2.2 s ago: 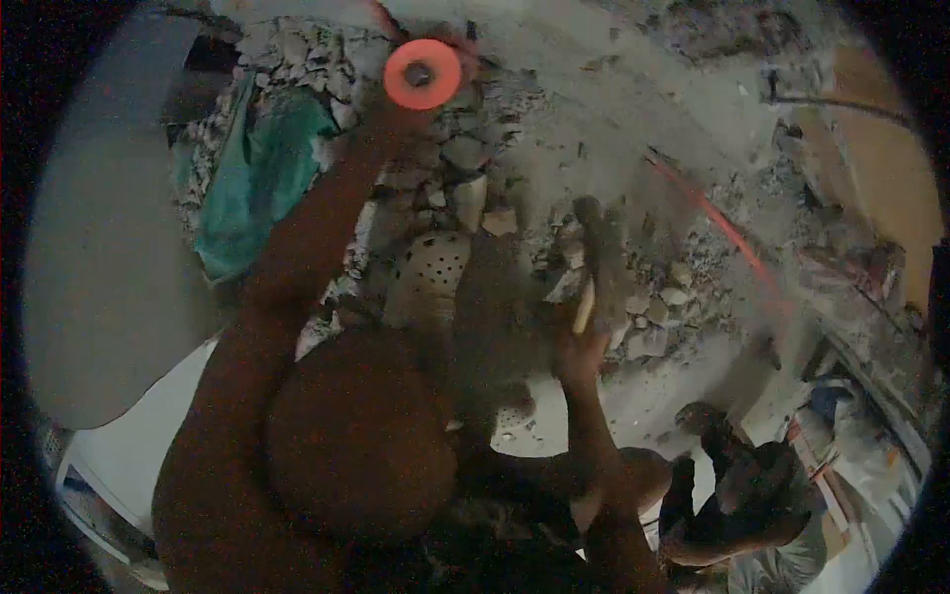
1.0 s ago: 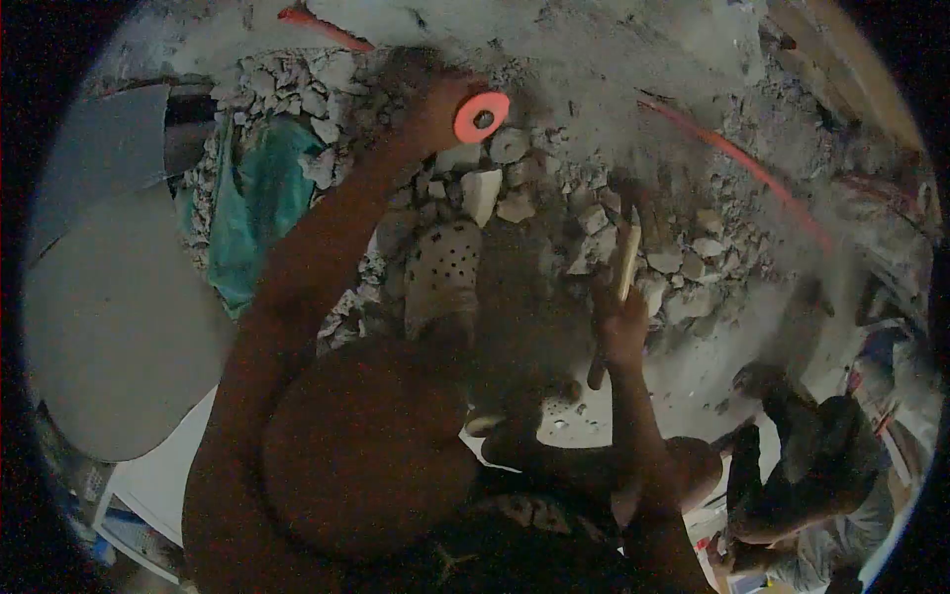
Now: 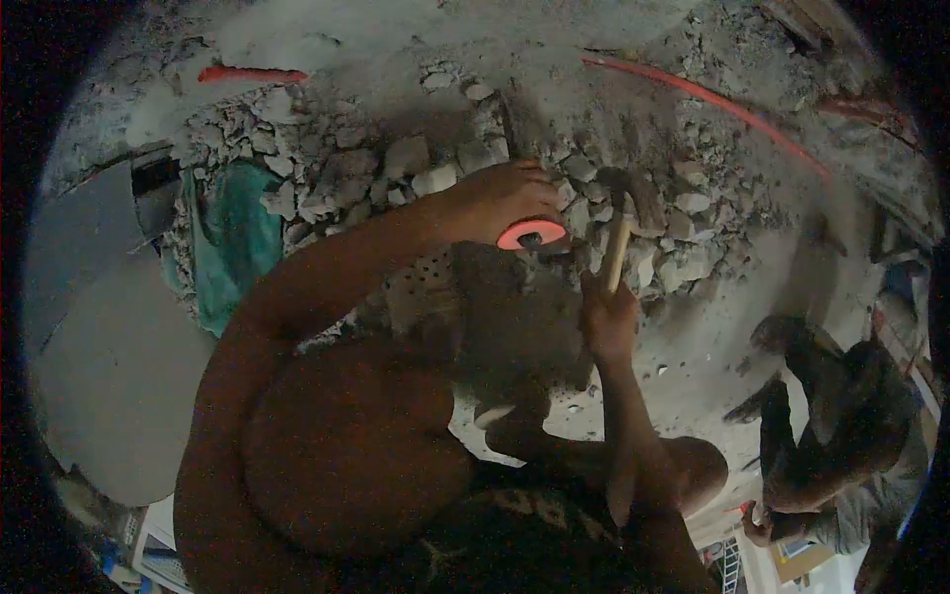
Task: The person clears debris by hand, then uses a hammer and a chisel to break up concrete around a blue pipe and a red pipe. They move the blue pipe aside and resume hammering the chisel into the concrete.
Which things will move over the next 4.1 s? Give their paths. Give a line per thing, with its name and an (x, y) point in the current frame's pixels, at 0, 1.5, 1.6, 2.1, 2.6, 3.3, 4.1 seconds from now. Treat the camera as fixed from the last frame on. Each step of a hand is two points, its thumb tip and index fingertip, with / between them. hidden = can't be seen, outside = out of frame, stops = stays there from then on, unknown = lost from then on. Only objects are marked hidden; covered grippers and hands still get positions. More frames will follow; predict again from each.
chisel with orange hand guard: (527, 223) (497, 216) (406, 193) (268, 424) (258, 434) (317, 538) hidden
wooden-handled claw hammer: (616, 249) (619, 259) (605, 225) (627, 206) (642, 193) (639, 190) (630, 204)
left hand: (521, 244)/(550, 222) (435, 219)/(434, 188) (329, 210)/(322, 182) (270, 432)/(265, 421) (262, 421)/(261, 425) (308, 513)/(312, 503) (394, 496)/(391, 487)
right hand: (586, 273)/(593, 287) (588, 289)/(593, 261) (608, 268)/(613, 250) (668, 220)/(664, 191) (662, 212)/(656, 185) (636, 205)/(626, 172) (636, 224)/(640, 188)

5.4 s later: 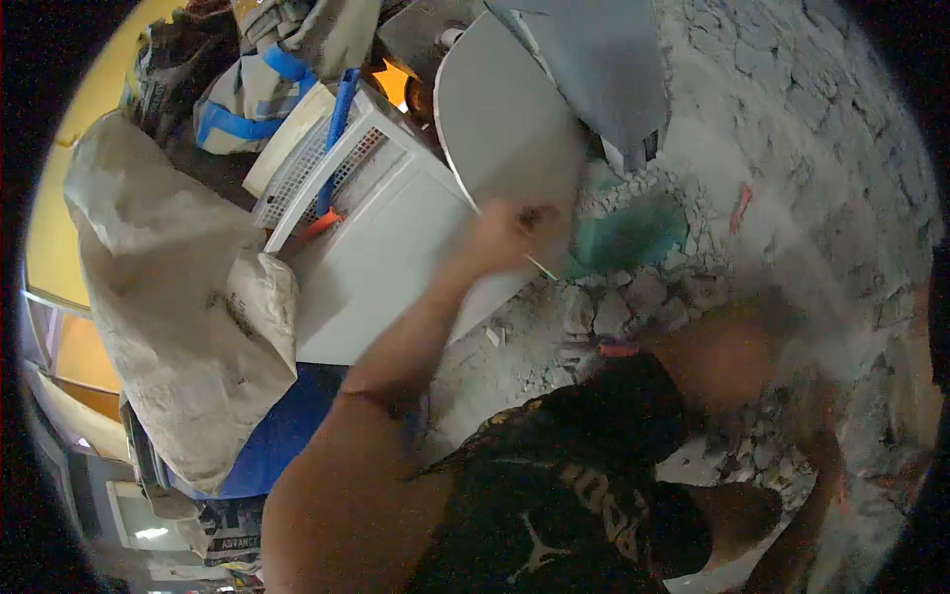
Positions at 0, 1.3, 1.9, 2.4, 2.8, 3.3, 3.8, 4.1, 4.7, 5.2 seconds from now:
wooden-handled claw hammer: hidden (773, 409) (731, 411) (733, 406) (720, 409) (780, 425) (784, 389) (788, 448) (786, 426) (785, 398)
short blue pipe: (337, 137) (708, 148) (708, 255) (772, 321) (782, 344) (796, 342) (798, 340) (802, 348) stops
left hand: (548, 224)/(549, 210) (627, 133)/(639, 145) (674, 267)/(678, 265) (767, 313)/(777, 306) (774, 335)/(781, 320) (788, 334)/(789, 319) (791, 332)/(790, 317) (792, 340)/(794, 327) stops
right hand: (799, 436)/(809, 428) (768, 417)/(774, 431) (725, 428)/(729, 430) (710, 423)/(715, 423) (712, 409)/(708, 412) (780, 418)/(766, 413) (787, 378)/(775, 376) (794, 436)/(782, 427) (795, 414)/(788, 397) (794, 402)/(786, 388)

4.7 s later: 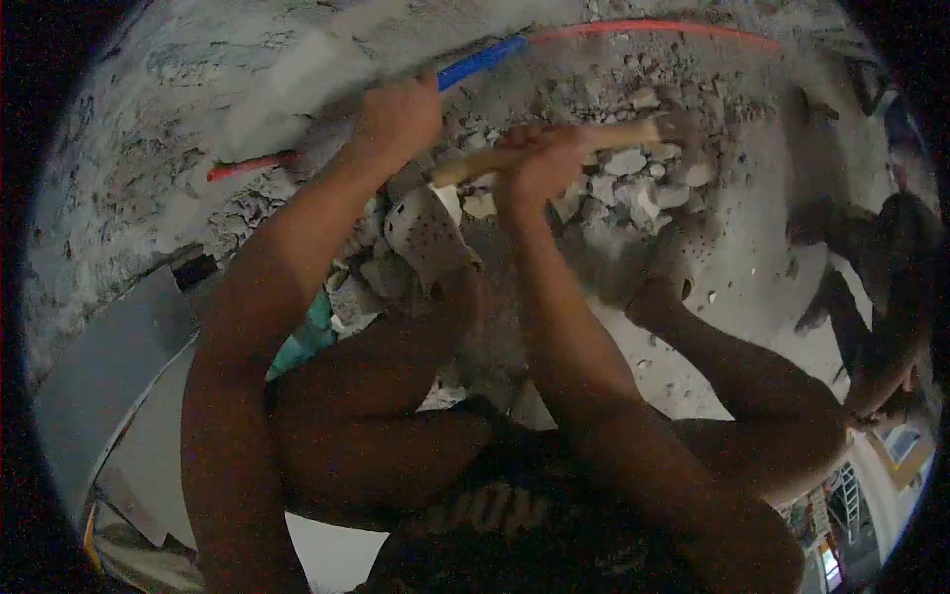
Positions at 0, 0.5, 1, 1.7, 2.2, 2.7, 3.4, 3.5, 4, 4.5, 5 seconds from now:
wooden-handled claw hammer: (586, 140) (535, 125) (510, 113) (497, 145) (519, 103) (513, 112) (626, 149) (594, 146) (545, 122) (589, 122) (656, 115)
short blue pipe: (468, 67) (464, 65) (458, 68) (459, 64) (454, 66) (439, 73) (481, 65) (483, 61) (484, 57) (482, 57) (471, 68)
left hand: (435, 93)/(417, 83) (429, 92)/(415, 83) (434, 94)/(419, 90) (429, 88)/(412, 79) (427, 95)/(415, 91) (421, 103)/(412, 99) (456, 90)/(434, 84) (461, 88)/(436, 82) (461, 85)/(438, 81) (454, 87)/(437, 86) (452, 96)/(431, 86)
right hand: (569, 117)/(534, 122) (546, 113)/(519, 118) (523, 106)/(509, 121) (483, 152)/(480, 161) (522, 105)/(506, 122) (510, 118)/(497, 126) (583, 132)/(589, 135) (545, 127)/(550, 128) (525, 110)/(528, 112) (552, 113)/(551, 117) (614, 102)/(629, 103)

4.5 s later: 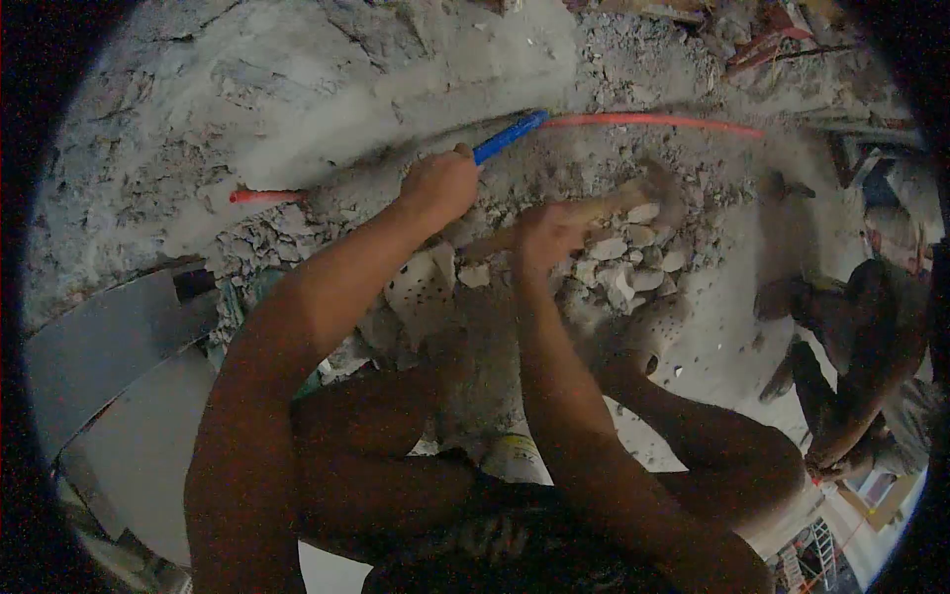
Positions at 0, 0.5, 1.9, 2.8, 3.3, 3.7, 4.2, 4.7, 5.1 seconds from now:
wooden-handled claw hammer: (582, 212) (640, 213) (519, 179) (534, 189) (569, 204) (575, 213) (552, 199) (564, 247) (562, 244)
short blue pipe: (499, 143) (487, 150) (493, 141) (477, 146) (476, 145) (477, 142) (480, 139) (455, 163) (453, 169)
left hand: (470, 167)/(455, 162) (467, 175)/(450, 161) (462, 162)/(455, 156) (454, 168)/(441, 164) (457, 166)/(442, 166) (447, 175)/(443, 170) (455, 167)/(446, 169) (426, 190)/(420, 177) (437, 193)/(415, 177)
right hand: (551, 201)/(549, 205) (606, 200)/(619, 201) (494, 184)/(498, 187) (506, 193)/(507, 197) (531, 196)/(535, 196) (539, 202)/(537, 204) (522, 193)/(523, 195) (543, 254)/(545, 254) (551, 237)/(542, 248)

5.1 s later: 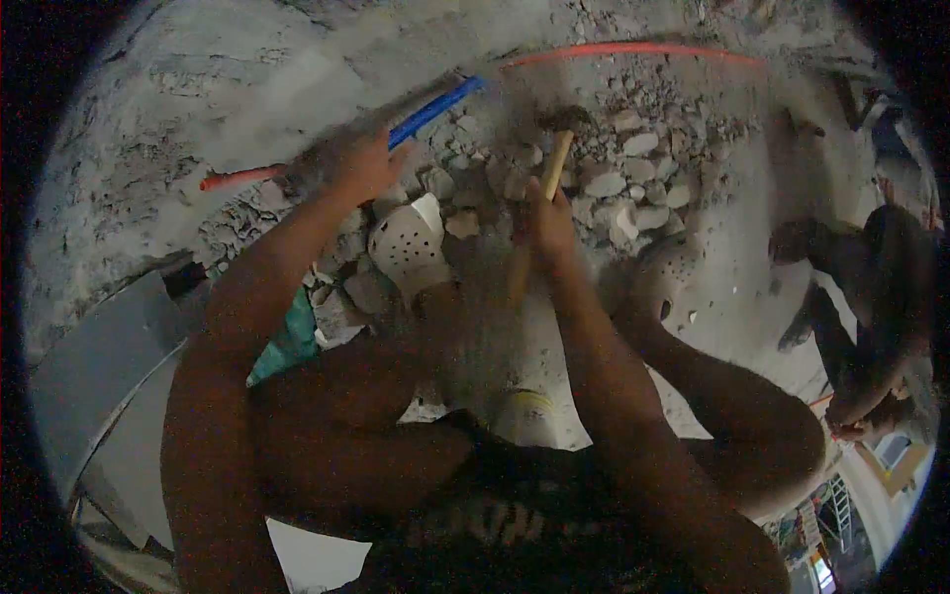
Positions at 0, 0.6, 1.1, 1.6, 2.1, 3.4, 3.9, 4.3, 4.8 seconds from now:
wooden-handled claw hammer: (551, 181) (490, 135) (464, 142) (567, 172) (553, 184) (567, 183) (542, 149) (533, 137) (546, 166)
short blue pipe: (423, 116) (433, 100) (418, 103) (412, 106) (401, 112) (398, 200) (194, 542) hidden (364, 206)
left hand: (408, 142)/(385, 130) (418, 119)/(393, 134) (412, 121)/(391, 132) (400, 131)/(375, 146) (377, 149)/(370, 143) (394, 248)/(383, 235) (211, 537)/(212, 521) unknown
right hand: (537, 174)/(530, 188) (509, 134)/(477, 147) (480, 134)/(454, 152) (567, 166)/(541, 183) (539, 185)/(532, 206) (554, 193)/(551, 201) (535, 173)/(542, 164) (524, 188)/(535, 182) (534, 193)/(558, 181)

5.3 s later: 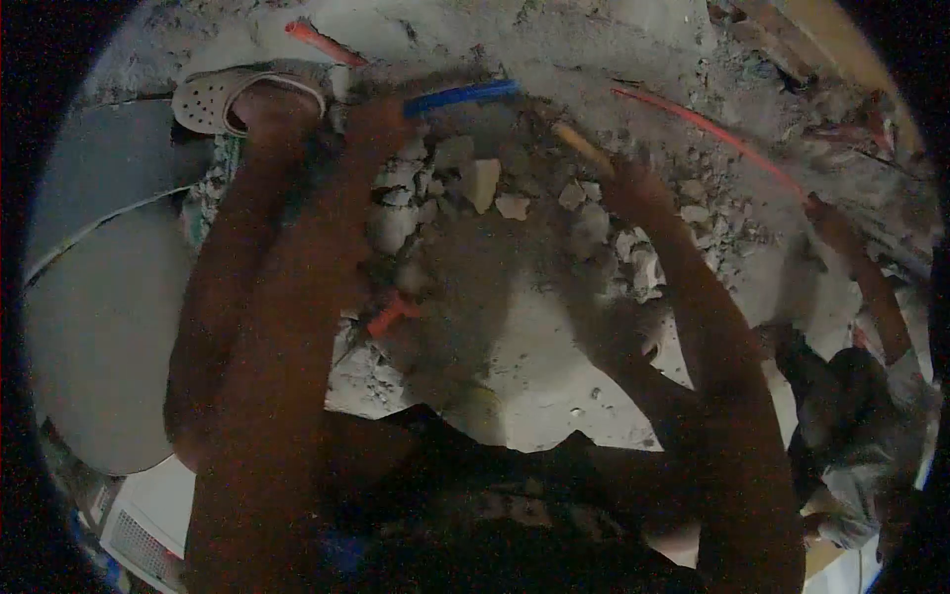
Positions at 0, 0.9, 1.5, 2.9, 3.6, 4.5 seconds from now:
wooden-handled claw hammer: (586, 151) (584, 167) (571, 102) (583, 140) (579, 148) (571, 98)
short blue pipe: (448, 98) (437, 82) (431, 82) (444, 73) stops
left hand: (416, 117)/(402, 105) (399, 94)/(386, 89) (389, 87)/(379, 84) (401, 90)/(387, 81) (398, 92)/(390, 83) (402, 81)/(394, 76)
right hand: (602, 182)/(610, 160) (589, 153)/(589, 132) (594, 130)/(599, 114) (589, 138)/(590, 125) (583, 142)/(579, 123) (590, 123)/(586, 108)

